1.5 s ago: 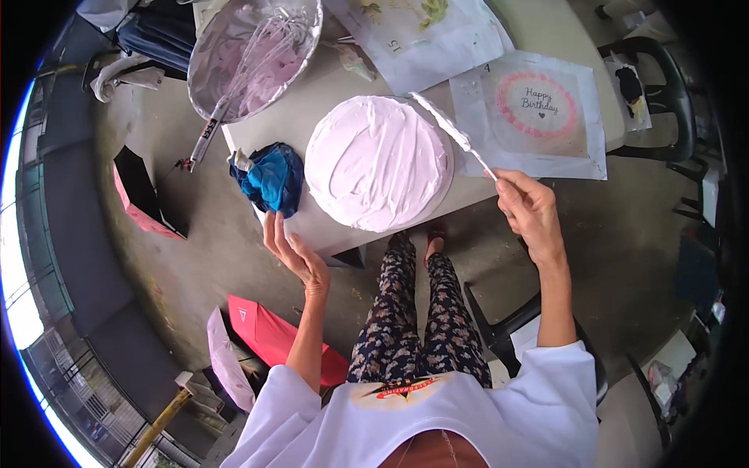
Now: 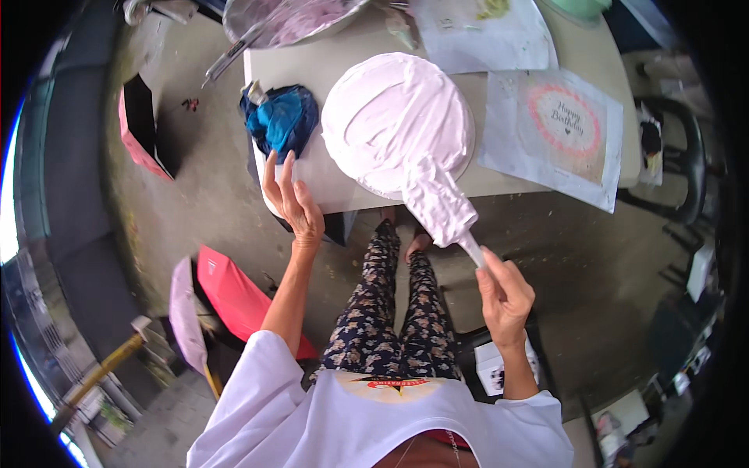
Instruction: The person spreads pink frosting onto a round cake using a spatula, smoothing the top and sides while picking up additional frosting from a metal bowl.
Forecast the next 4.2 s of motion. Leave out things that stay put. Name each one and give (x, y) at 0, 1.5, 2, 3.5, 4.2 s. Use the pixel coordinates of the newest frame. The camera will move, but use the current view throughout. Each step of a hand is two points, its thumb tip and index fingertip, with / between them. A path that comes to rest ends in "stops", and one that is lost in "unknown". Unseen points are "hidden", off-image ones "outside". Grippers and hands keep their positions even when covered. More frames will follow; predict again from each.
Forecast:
white spatula: (451, 220) (431, 105) (419, 80) (420, 166) (443, 70)
left hand: (297, 181)/(289, 154) (315, 185)/(305, 160) (319, 187)/(310, 162) stops
right hand: (479, 270)/(485, 249) (475, 153)/(466, 126) (471, 129)/(464, 106) (471, 207)/(455, 179) (499, 121)/(483, 90)

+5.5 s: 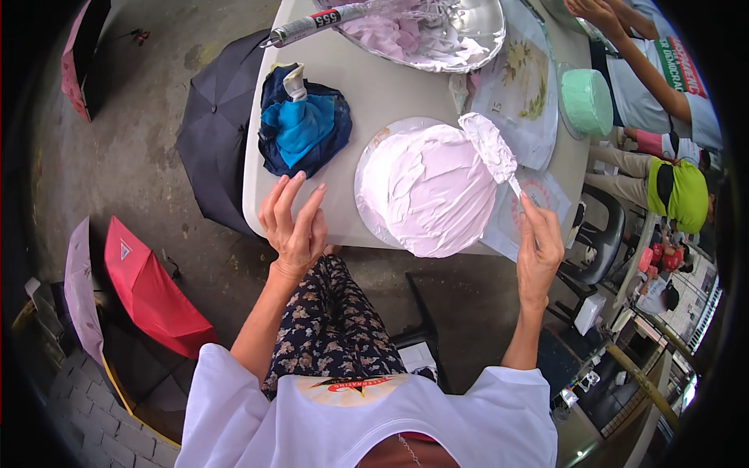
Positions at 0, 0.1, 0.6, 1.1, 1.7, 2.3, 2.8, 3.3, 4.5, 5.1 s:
white spatula: (500, 161) (490, 163) (467, 196) (480, 176) (470, 193) (482, 175) (505, 187) (490, 202) (519, 248) (523, 237)
left hand: (308, 212)/(319, 186) (307, 212)/(319, 187) (307, 204)/(319, 172) (345, 152)/(385, 132) (324, 154)/(363, 125) (320, 147)/(328, 114) (304, 142)/(285, 114) (304, 145)/(297, 122) (502, 106)/(484, 98) (513, 100)/(493, 96)
right hand: (523, 218)/(524, 194) (516, 220)/(517, 196) (504, 245)/(500, 223) (512, 234)/(509, 209) (507, 238)/(499, 216) (508, 222)/(508, 202) (517, 245)/(525, 227) (500, 259)/(509, 243) (507, 294)/(519, 283) (513, 288)/(525, 276)

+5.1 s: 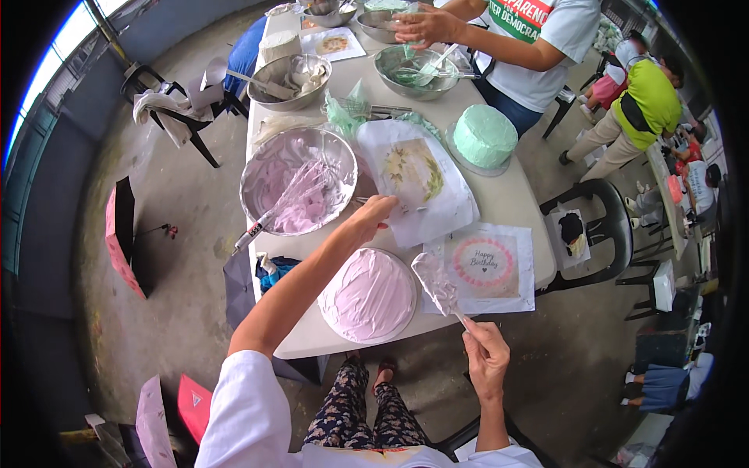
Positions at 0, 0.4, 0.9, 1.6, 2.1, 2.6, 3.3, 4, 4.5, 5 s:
white spatula: (442, 292) (439, 296) (433, 299) (421, 298) (413, 305) (414, 309) (400, 308) (420, 290) (383, 265) (426, 279)
left hand: (397, 199)/(394, 203) (397, 175)/(395, 184) (379, 190)/(380, 185) (282, 299)/(265, 281) (281, 298)/(260, 281) stops
right hand: (464, 335)/(463, 320) (464, 336)/(463, 321) (459, 339)/(457, 323) (449, 337)/(446, 322) (443, 343)/(441, 328) (442, 348)/(440, 332) (431, 347)/(427, 333) (437, 330)/(436, 314) (419, 302)/(410, 287) (452, 320)/(446, 304)

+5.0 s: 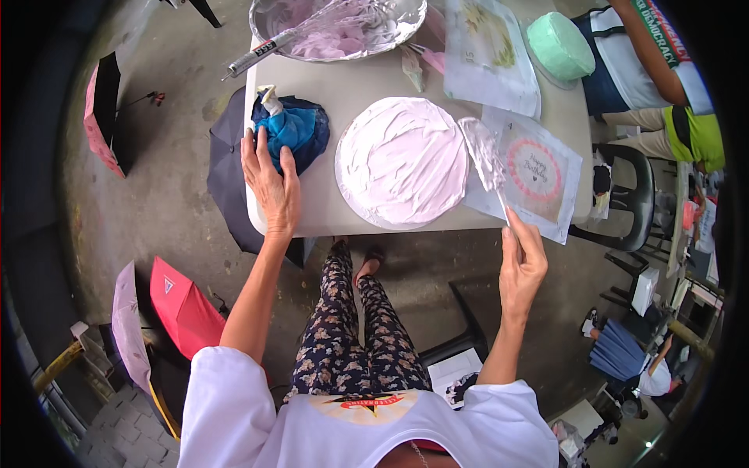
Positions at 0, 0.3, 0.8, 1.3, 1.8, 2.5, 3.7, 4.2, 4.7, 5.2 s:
white spatula: (490, 167) (454, 154) (410, 199) (465, 174) (428, 197) (409, 211) (377, 232) (423, 212) (435, 169) (450, 129)
right hand: (508, 229)/(509, 206) (479, 215)/(478, 193) (445, 255)/(440, 229) (478, 239)/(479, 218) (452, 254)/(454, 232) (448, 269)/(447, 247) (431, 274)/(426, 257) (483, 232)/(465, 222) (492, 194)/(469, 175) (509, 164)/(491, 140)

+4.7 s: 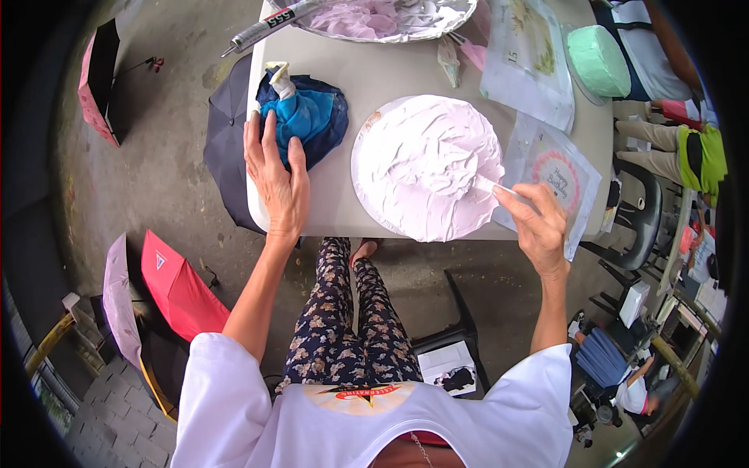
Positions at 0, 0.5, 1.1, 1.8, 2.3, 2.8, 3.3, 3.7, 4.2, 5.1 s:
white spatula: (459, 174) (480, 133) (428, 205) (523, 133) (475, 197) (511, 132) (540, 201) (517, 144) (456, 218) (520, 151)
right hand: (514, 208)/(496, 190) (535, 179)/(524, 155) (503, 243)/(477, 220) (547, 206)/(548, 178) (520, 250)/(517, 225) (557, 198)/(557, 166) (568, 256)/(572, 232) (555, 218)/(557, 189) (510, 260)/(502, 240) (552, 207)/(554, 184)

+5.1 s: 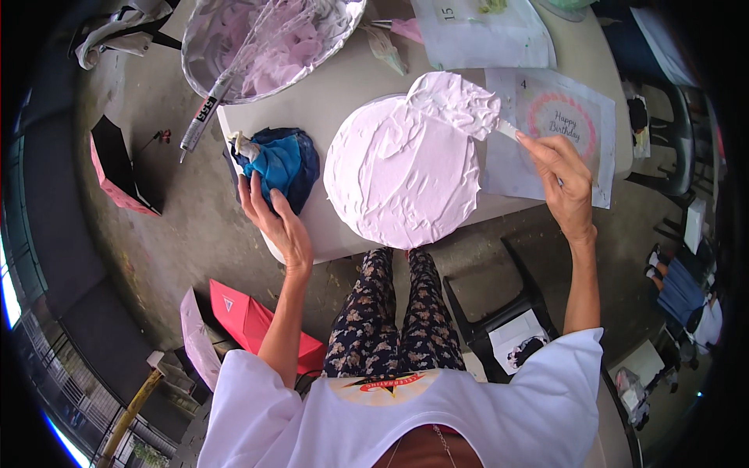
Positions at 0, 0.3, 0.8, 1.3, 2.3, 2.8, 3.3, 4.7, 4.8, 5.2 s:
white spatula: (473, 112) (433, 142) (344, 14) (299, 17) (293, 14) (315, 6) (311, 24) (343, 25) stops
metal whisk: (231, 76) (231, 76) (231, 76) (231, 70) (246, 75) (221, 84) (231, 77) (225, 82) (228, 82) (218, 79)
right hand: (535, 158)/(520, 134) (519, 173)/(491, 151) (443, 47)/(416, 24) (381, 21)/(364, 17) (374, 9)/(353, 1) (399, 4)/(384, 6) (373, 26)/(368, 18) outside/(398, 6) outside (402, 42)/(391, 28)

